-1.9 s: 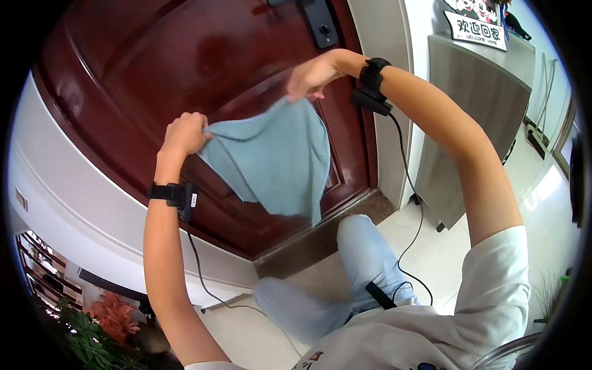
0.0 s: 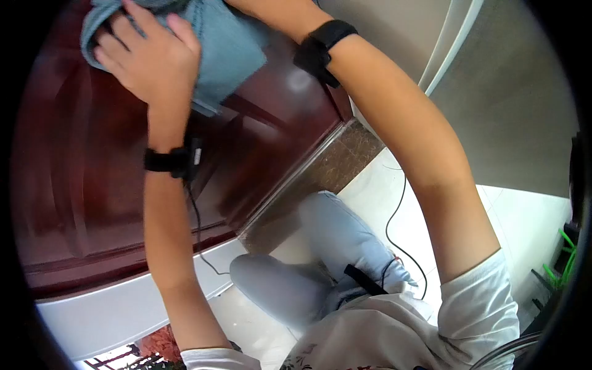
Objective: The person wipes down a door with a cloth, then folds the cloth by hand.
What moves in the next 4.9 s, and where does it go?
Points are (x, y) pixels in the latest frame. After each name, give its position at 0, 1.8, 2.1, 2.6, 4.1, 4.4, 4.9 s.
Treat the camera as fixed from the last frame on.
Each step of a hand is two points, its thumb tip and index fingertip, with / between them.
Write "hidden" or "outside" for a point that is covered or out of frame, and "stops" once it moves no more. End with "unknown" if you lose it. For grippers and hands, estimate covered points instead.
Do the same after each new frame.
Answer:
light blue cloth: (208, 51) hidden (217, 159) (99, 202) (96, 243) (143, 228) (197, 202)

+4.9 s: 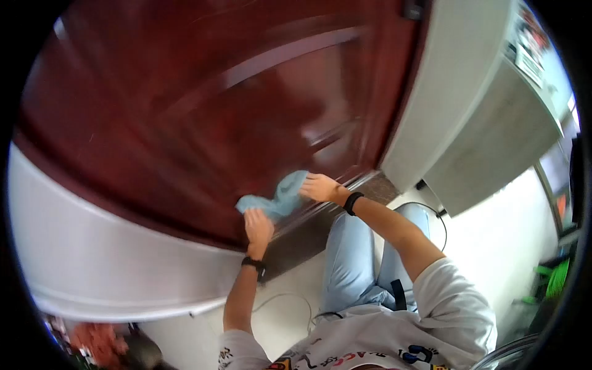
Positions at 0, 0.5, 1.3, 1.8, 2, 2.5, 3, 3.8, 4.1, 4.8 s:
light blue cloth: (276, 200) (373, 137) (448, 232) hidden hidden hidden hidden hidden hidden hidden
left hand: (267, 218)/(258, 209) (350, 171)/(349, 152) (387, 267)/(379, 257) unknown
right hand: (305, 192)/(296, 187) (384, 166)/(385, 141) (469, 262)/(485, 223) unknown

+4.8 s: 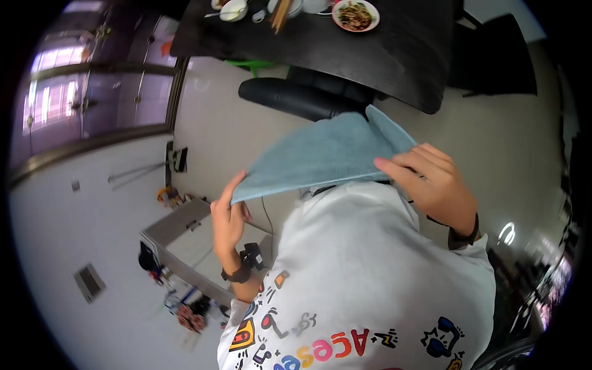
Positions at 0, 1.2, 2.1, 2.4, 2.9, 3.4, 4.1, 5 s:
light blue cloth: (324, 155) (334, 109) (253, 89) (257, 87) (271, 89) (333, 114) (352, 113) (286, 97)
left hand: (237, 197)/(246, 175) (323, 121)/(327, 97) (249, 89)/(251, 79) (251, 91)/(252, 80) (288, 101)/(288, 89) (365, 123)/(363, 114) (346, 109)/(345, 108) (274, 80)/(269, 81)
right hand: (398, 177)/(377, 169) (337, 132)/(347, 105) (257, 111)/(255, 85) (260, 107)/(256, 83) (293, 104)/(288, 88) (374, 124)/(371, 113) (355, 117)/(357, 109) (279, 85)/(284, 85)

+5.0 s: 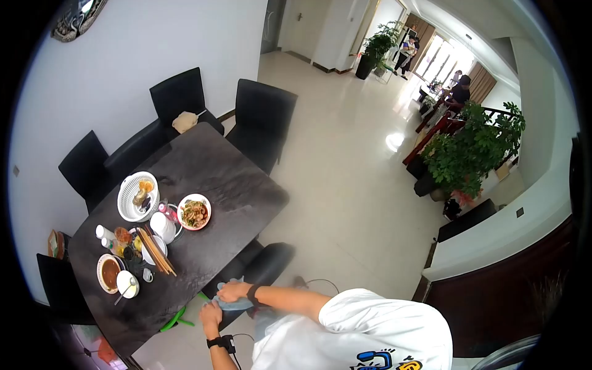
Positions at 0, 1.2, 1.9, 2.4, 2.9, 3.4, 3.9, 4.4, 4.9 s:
light blue cloth: (233, 301) (299, 254) (306, 263) (286, 258) (273, 260) (254, 285) (230, 315) (281, 264) (267, 280)
left hand: (214, 301)/(212, 306) (296, 263)/(297, 260) (298, 285)/(295, 276) (284, 282)/(262, 267) (277, 275)/(265, 257) (254, 303)/(239, 287) (229, 324)/(213, 308) (267, 279)/(260, 265) (254, 296)/(247, 280)
right hand: (222, 299)/(223, 297) (303, 252)/(294, 237) (321, 251)/(318, 248) (307, 242)/(306, 238) (286, 259)/(285, 253) (258, 301)/(254, 295) (251, 316)/(246, 313) (313, 250)/(310, 243) (291, 273)/(287, 267)

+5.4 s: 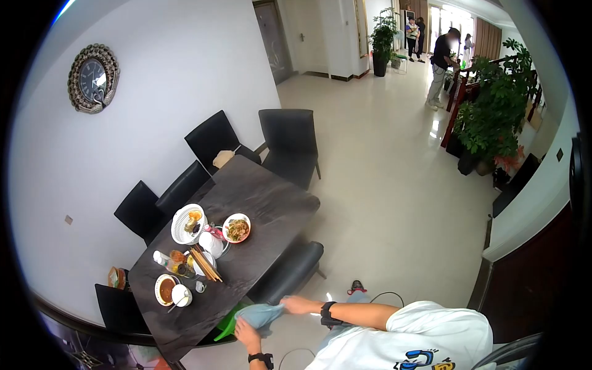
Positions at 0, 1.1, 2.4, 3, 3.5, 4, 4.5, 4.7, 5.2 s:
light blue cloth: (260, 316) (410, 223) (355, 130) (350, 119) (325, 95) (294, 105) (291, 112) (281, 111) (274, 111)
left hand: (255, 329)/(238, 319) (384, 238)/(381, 233) (339, 150)/(336, 148) (330, 123)/(329, 116) (314, 99)/(311, 94) (282, 107)/(275, 106) (282, 110)/(272, 111) (271, 110)/(262, 112) (266, 113)/(262, 119)
right hand: (283, 306)/(281, 305) (433, 217)/(431, 216) (379, 118)/(376, 117) (368, 104)/(366, 104) (339, 88)/(339, 86) (301, 103)/(298, 98) (290, 113)/(286, 110) (278, 111)/(274, 108) (272, 110)/(266, 105)

